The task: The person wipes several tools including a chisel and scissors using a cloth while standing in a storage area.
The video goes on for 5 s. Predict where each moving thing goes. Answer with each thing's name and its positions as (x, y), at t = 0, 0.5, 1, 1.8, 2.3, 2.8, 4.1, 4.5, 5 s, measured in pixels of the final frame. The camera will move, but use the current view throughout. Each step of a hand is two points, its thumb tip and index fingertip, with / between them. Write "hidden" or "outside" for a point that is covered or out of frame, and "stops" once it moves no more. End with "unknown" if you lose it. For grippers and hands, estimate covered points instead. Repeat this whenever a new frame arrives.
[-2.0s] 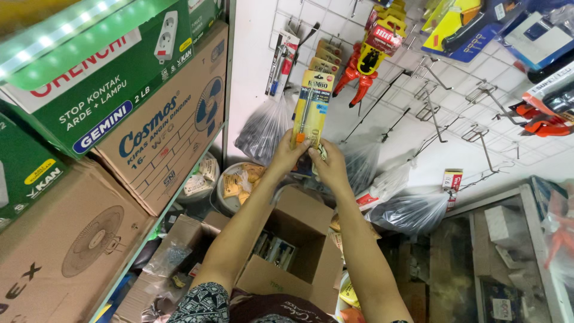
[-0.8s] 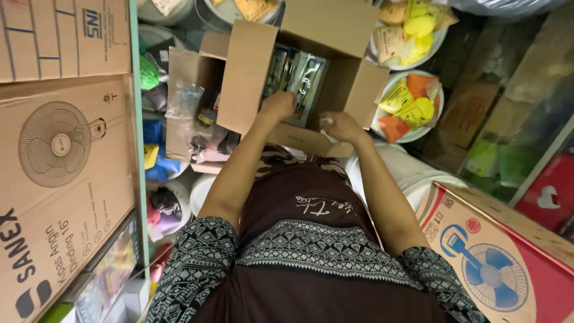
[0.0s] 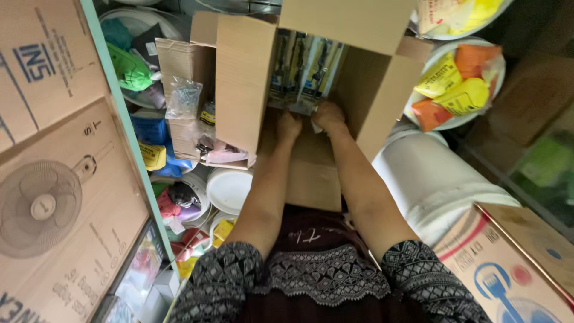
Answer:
pale green wiping cloth: (317, 122) (306, 114) (309, 115) (404, 163) outside outside outside outside (397, 314)
yellow Rambo soldering iron pack: (319, 72) (300, 63) (315, 68) (333, 305) (356, 292) outside (358, 281) outside outside
left hand: (305, 105)/(289, 100) (303, 77)/(299, 72) (306, 92)/(299, 91) (337, 131)/(379, 127) (374, 146)/(407, 121) (390, 219)/(432, 145) (342, 147)/(409, 120) (240, 178)/(359, 170) (256, 195)/(355, 164)
right hand: (310, 112)/(318, 105) (305, 91)/(323, 88) (307, 94)/(319, 92) (451, 147)/(429, 134) outside outside outside outside (384, 311)/(393, 303)

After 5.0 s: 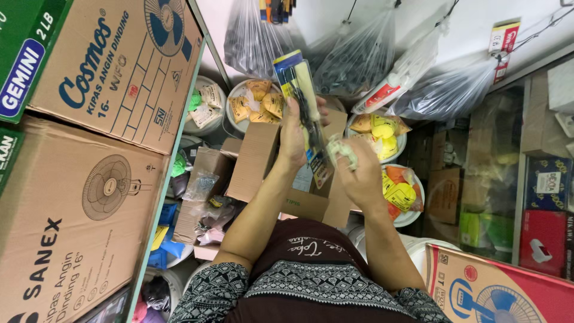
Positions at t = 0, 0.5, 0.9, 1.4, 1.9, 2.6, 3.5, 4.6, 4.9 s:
pale green wiping cloth: (342, 151) (359, 144) (329, 155) (332, 152) (322, 172) (344, 161) (363, 156) (336, 132) (314, 142)
yellow Rambo soldering iron pack: (303, 117) (302, 117) (293, 109) (293, 110) (279, 109) (272, 107) (281, 123) (326, 118) (302, 117)
left hand: (288, 99)/(316, 99) (278, 98)/(322, 97) (268, 93)/(308, 89) (269, 95)/(311, 90) (247, 94)/(282, 83) (237, 99)/(277, 84) (250, 113)/(281, 103) (318, 117)/(339, 111) (279, 107)/(312, 102)
right hand: (337, 154)/(336, 137) (356, 144)/(355, 130) (334, 161)/(330, 144) (331, 156)/(334, 140) (326, 178)/(321, 161) (339, 169)/(341, 154) (365, 157)/(374, 140) (335, 140)/(347, 116) (316, 161)/(310, 138)

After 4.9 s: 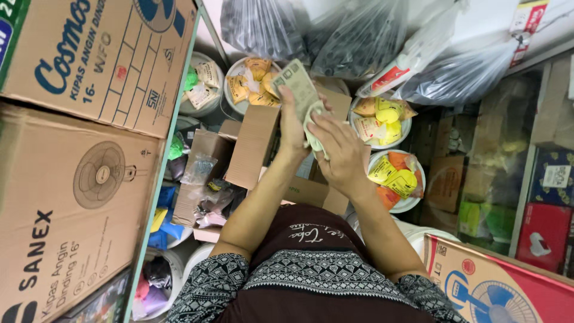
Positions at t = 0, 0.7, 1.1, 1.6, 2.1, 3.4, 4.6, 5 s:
pale green wiping cloth: (314, 127) (323, 128) (398, 146) (340, 140) (330, 87) (301, 22) (308, 215) (306, 194)
yellow Rambo soldering iron pack: (302, 100) (305, 98) (297, 113) (325, 125) (322, 36) outside hidden hidden
left hand: (278, 89)/(314, 84) (276, 85)/(315, 88) (240, 89)/(274, 81) (301, 107)/(298, 102) (310, 70)/(299, 48) outside (295, 205)/(289, 199) (301, 195)/(300, 187)
right hand: (316, 148)/(310, 123) (327, 146)/(326, 123) (398, 141)/(421, 120) (333, 132)/(349, 118) (322, 67)/(345, 24) (298, 5)/outside (299, 211)/(298, 207) (301, 180)/(301, 178)

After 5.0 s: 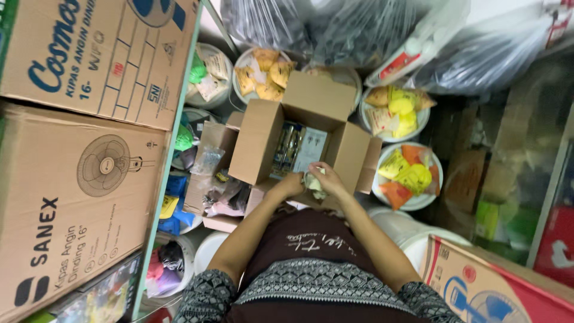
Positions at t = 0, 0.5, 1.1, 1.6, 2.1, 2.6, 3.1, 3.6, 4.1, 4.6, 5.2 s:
pale green wiping cloth: (313, 183) (291, 183) (278, 191) (278, 188) (284, 187) (292, 190) (308, 196) (315, 150) (329, 149) (344, 104) (361, 81)
yellow Rambo soldering iron pack: (288, 147) (288, 147) (288, 147) (288, 147) (286, 152) (300, 149) (322, 153) (329, 132) (317, 113) (324, 124) (323, 131)
left hand: (308, 183)/(308, 175) (295, 160)/(302, 165) (272, 182)/(268, 182) (280, 176)/(275, 172) (288, 172)/(277, 160) (296, 178)/(298, 171) (318, 197)/(321, 161) (316, 123)/(319, 121) (304, 92)/(308, 98) (330, 89)/(329, 96) (321, 110)/(344, 115)
right hand: (309, 168)/(309, 166) (290, 172)/(289, 165) (284, 174)/(291, 162) (283, 156)/(296, 148) (280, 166)/(297, 160) (295, 162)/(298, 165) (329, 156)/(313, 163) (333, 149)/(344, 130) (340, 153)/(340, 140) (324, 122)/(345, 101) (352, 102)/(364, 86)

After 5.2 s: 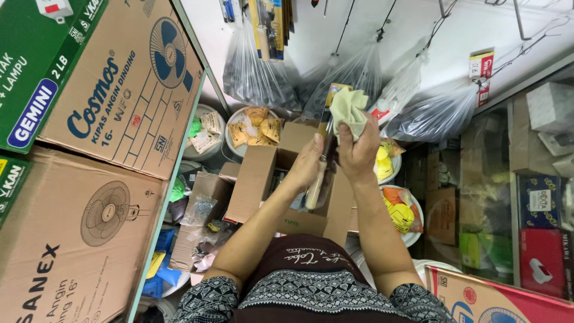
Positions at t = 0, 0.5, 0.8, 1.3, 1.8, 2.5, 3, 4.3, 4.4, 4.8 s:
pale green wiping cloth: (349, 109) (330, 108) (341, 105) (327, 122) (313, 143) (315, 141) (308, 146) (337, 163) (335, 160) (345, 166)
yellow Rambo soldering iron pack: (325, 145) (324, 161) (325, 162) (321, 143) (304, 124) (301, 120) (282, 101) (261, 117) (275, 120) (283, 119)
left hand: (317, 136)/(335, 143) (323, 147)/(339, 144) (325, 151)/(333, 156) (314, 134)/(327, 128) (292, 117)/(320, 120) (289, 113)/(313, 111) (265, 93)/(293, 98) (226, 101)/(254, 100) (238, 105)/(263, 102) (263, 108)/(259, 98)
right hand: (343, 126)/(352, 114) (329, 126)/(345, 105) (345, 111)/(351, 104) (331, 137)/(339, 118) (322, 161)/(317, 141) (323, 158)/(321, 135) (315, 174)/(304, 154) (337, 172)/(343, 155) (332, 169)/(345, 155) (332, 159)/(345, 155)

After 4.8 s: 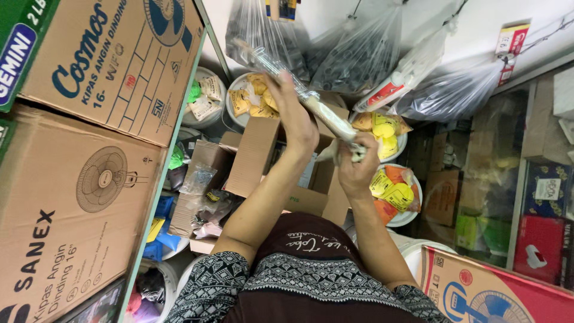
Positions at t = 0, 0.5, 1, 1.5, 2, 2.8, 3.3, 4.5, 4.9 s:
pale green wiping cloth: (356, 151) (382, 149) (328, 100) (341, 134) (339, 143) (319, 66) (321, 58) (308, 136) (300, 195)
yellow Rambo soldering iron pack: (296, 94) (317, 90) (323, 107) (320, 102) (325, 73) outside outside (292, 10) hidden
left hand: (276, 80)/(272, 67) (327, 100)/(339, 88) (304, 102)/(331, 101) (318, 94)/(311, 78) (324, 102)/(308, 71) (296, 39)/(282, 13) (300, 27)/(282, 2) (312, 130)/(305, 114) (282, 194)/(281, 192)
right hand: (343, 142)/(358, 139) (402, 142)/(406, 133) (330, 135)/(325, 106) (341, 144)/(351, 118) (327, 143)/(332, 131) (302, 63)/(307, 52) (305, 54)/(310, 45) (310, 135)/(306, 117) (299, 199)/(297, 192)

